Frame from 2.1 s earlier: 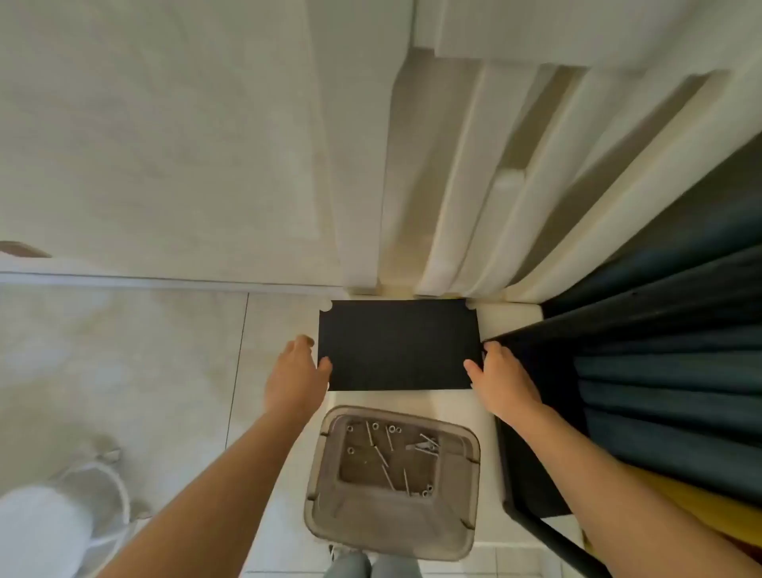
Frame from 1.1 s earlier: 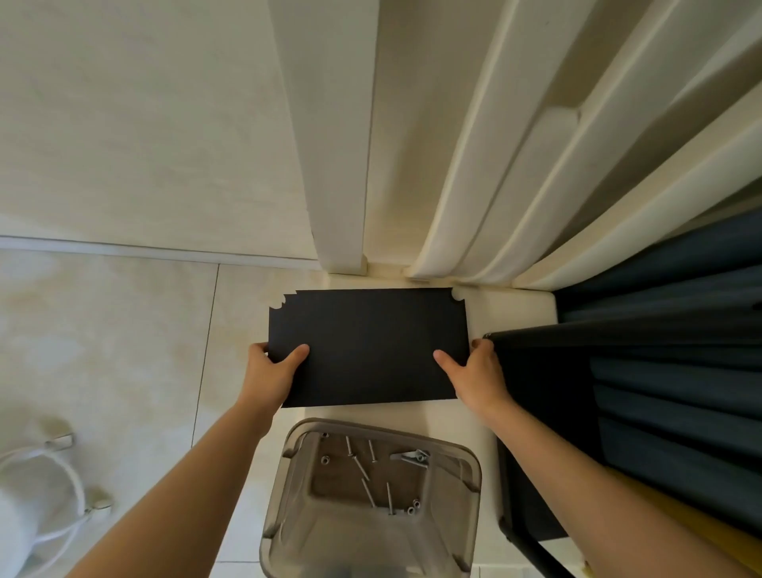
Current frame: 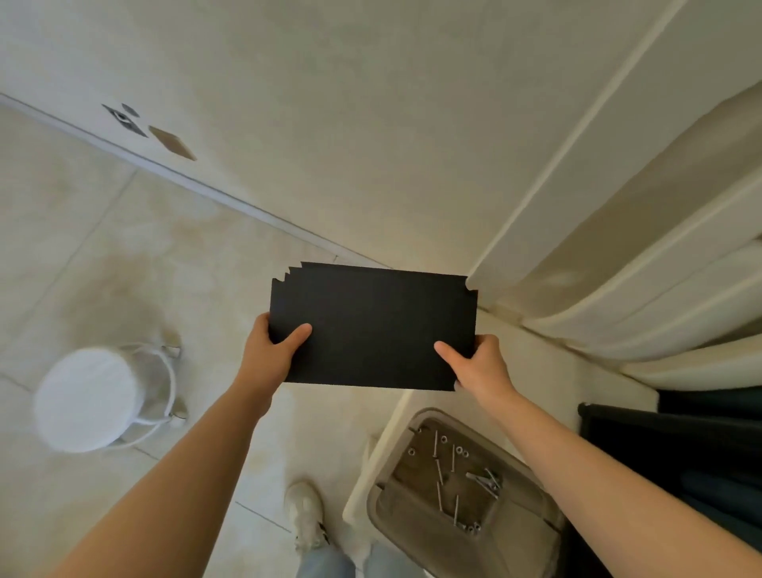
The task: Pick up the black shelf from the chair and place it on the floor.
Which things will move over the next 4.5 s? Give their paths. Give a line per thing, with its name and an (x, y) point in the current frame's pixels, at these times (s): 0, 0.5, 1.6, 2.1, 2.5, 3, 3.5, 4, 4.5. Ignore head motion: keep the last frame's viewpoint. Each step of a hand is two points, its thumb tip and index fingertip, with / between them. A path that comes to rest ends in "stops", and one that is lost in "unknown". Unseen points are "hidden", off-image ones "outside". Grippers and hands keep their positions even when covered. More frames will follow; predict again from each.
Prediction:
stack of black shelf panels: (373, 327) (187, 357) outside outside outside outside outside outside outside
left hand: (303, 323)/(286, 314) (90, 384)/(86, 379) outside outside outside outside outside outside outside
right hand: (438, 343)/(465, 340) (269, 339)/(315, 318) outside outside outside outside outside outside outside

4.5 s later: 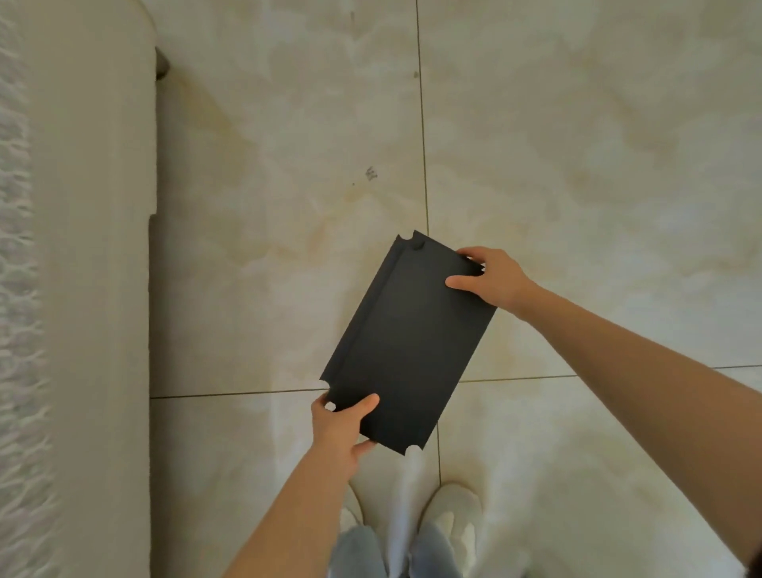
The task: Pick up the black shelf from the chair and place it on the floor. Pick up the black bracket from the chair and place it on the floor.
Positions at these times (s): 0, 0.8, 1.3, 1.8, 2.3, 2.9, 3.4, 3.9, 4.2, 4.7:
stack of black shelf panels: (410, 340) (406, 330) (407, 329) (393, 296) (389, 293) (389, 293) (389, 293) (389, 293) (389, 293) hidden
left hand: (379, 403)/(344, 393) (392, 389)/(351, 398) (384, 356)/(355, 325) (376, 329)/(348, 307) (370, 341)/(355, 324) unknown
right hand: (447, 277)/(456, 252) (432, 253)/(449, 231) (431, 332)/(453, 318) (423, 297)/(439, 274) (478, 320)/(493, 307) unknown

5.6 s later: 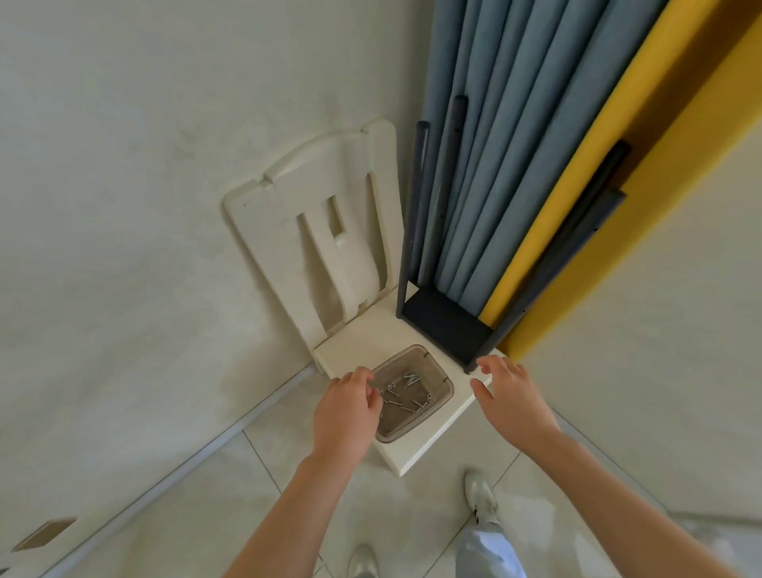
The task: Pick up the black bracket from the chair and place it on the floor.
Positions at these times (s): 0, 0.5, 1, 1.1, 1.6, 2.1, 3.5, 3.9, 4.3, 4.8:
black four-post bracket frame: (454, 316) (454, 316) (445, 307) (441, 309) (441, 312) (440, 316) (369, 387) (310, 559) outside outside
left hand: (373, 381)/(372, 369) (501, 310)/(492, 302) (577, 265)/(557, 250) (570, 262)/(562, 256) (539, 291)/(539, 278) (504, 292)/(497, 282) (310, 408)/(261, 393) unknown
right hand: (474, 376)/(478, 358) (578, 298)/(571, 289) (572, 247)/(582, 232) (569, 245)/(575, 234) (548, 243)/(550, 235) (539, 241)/(539, 236) (406, 213)/(387, 157) outside outside unknown

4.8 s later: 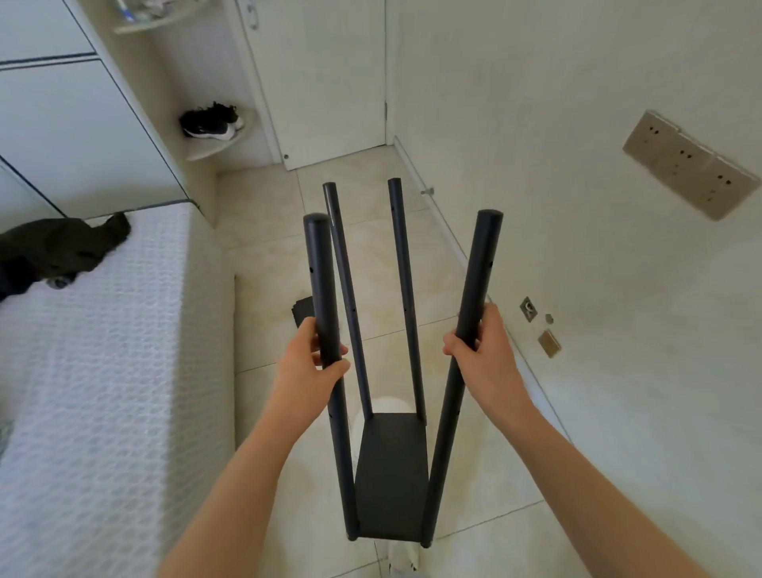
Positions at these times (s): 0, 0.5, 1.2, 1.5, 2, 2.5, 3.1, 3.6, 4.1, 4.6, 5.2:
black four-post bracket frame: (393, 446) (369, 420) (331, 349) (337, 337) (364, 320) (366, 316) (362, 318) (363, 319) (365, 319) (363, 320) (364, 309)
left hand: (347, 359)/(336, 332) (292, 302)/(279, 280) (252, 211)/(248, 200) (272, 199)/(267, 185) (313, 202)/(313, 196) (330, 235)/(329, 236) (341, 252)/(342, 250) (344, 262)/(348, 257) (347, 276)/(352, 267) (352, 270)/(353, 263) (351, 227)/(357, 226)
right hand: (444, 331)/(459, 311) (364, 269)/(374, 252) (307, 207)/(317, 193) (324, 193)/(334, 179) (358, 192)/(364, 184) (371, 224)/(372, 218) (377, 241)/(376, 234) (380, 252)/(381, 243) (382, 260)/(384, 252) (387, 263)/(394, 258) (384, 243)/(392, 239)

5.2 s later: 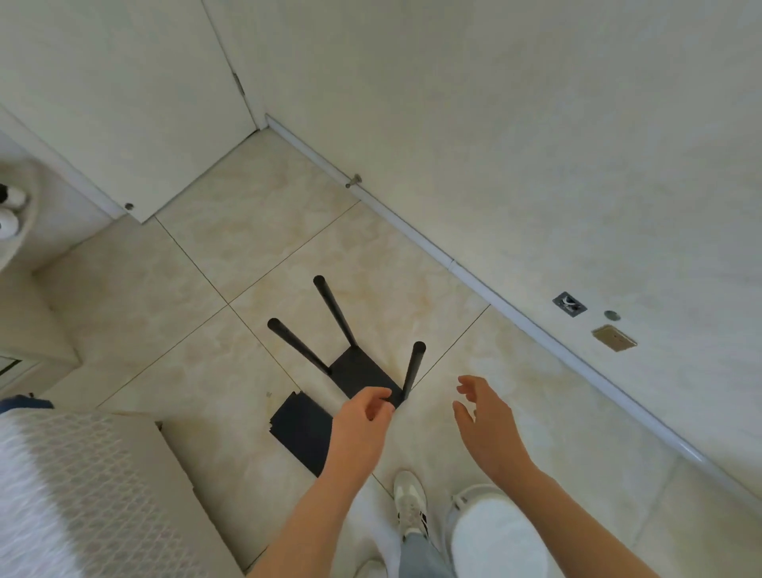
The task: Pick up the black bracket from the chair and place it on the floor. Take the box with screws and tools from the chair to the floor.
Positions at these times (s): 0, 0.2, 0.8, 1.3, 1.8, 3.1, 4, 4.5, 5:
left hand: (385, 402)/(390, 389) (394, 431)/(401, 416) outside outside outside outside outside outside outside
right hand: (457, 402)/(459, 380) (484, 457)/(488, 426) outside outside unknown

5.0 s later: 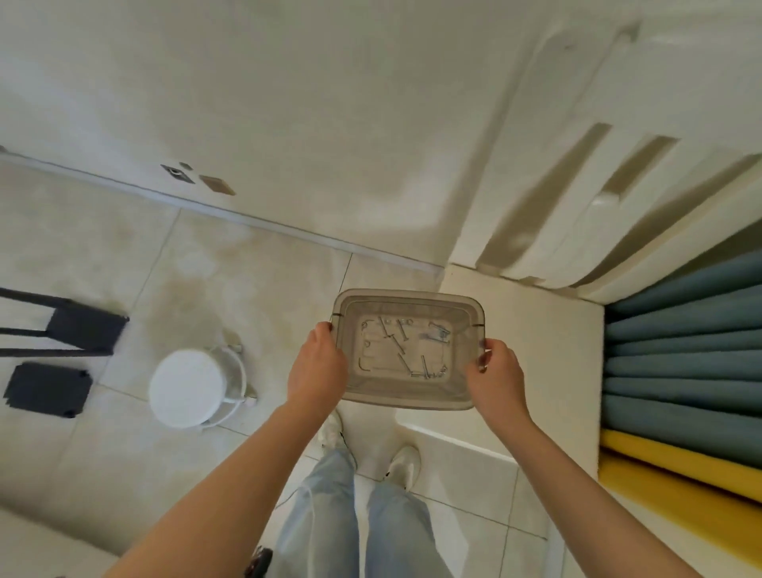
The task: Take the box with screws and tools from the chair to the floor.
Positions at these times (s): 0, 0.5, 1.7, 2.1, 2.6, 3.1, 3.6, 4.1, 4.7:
translucent plastic box of screws and tools: (407, 348) (245, 303) outside outside outside outside (35, 207) (112, 244) (132, 256)
left hand: (326, 348)/(329, 331) (146, 318)/(147, 300) outside outside outside outside outside (89, 260)/(82, 262) (118, 270)/(123, 274)
right hand: (474, 360)/(479, 342) (305, 291)/(306, 281) (10, 105)/(16, 104) outside outside outside (51, 170)/(43, 160) (122, 213)/(111, 207) (130, 227)/(114, 223)

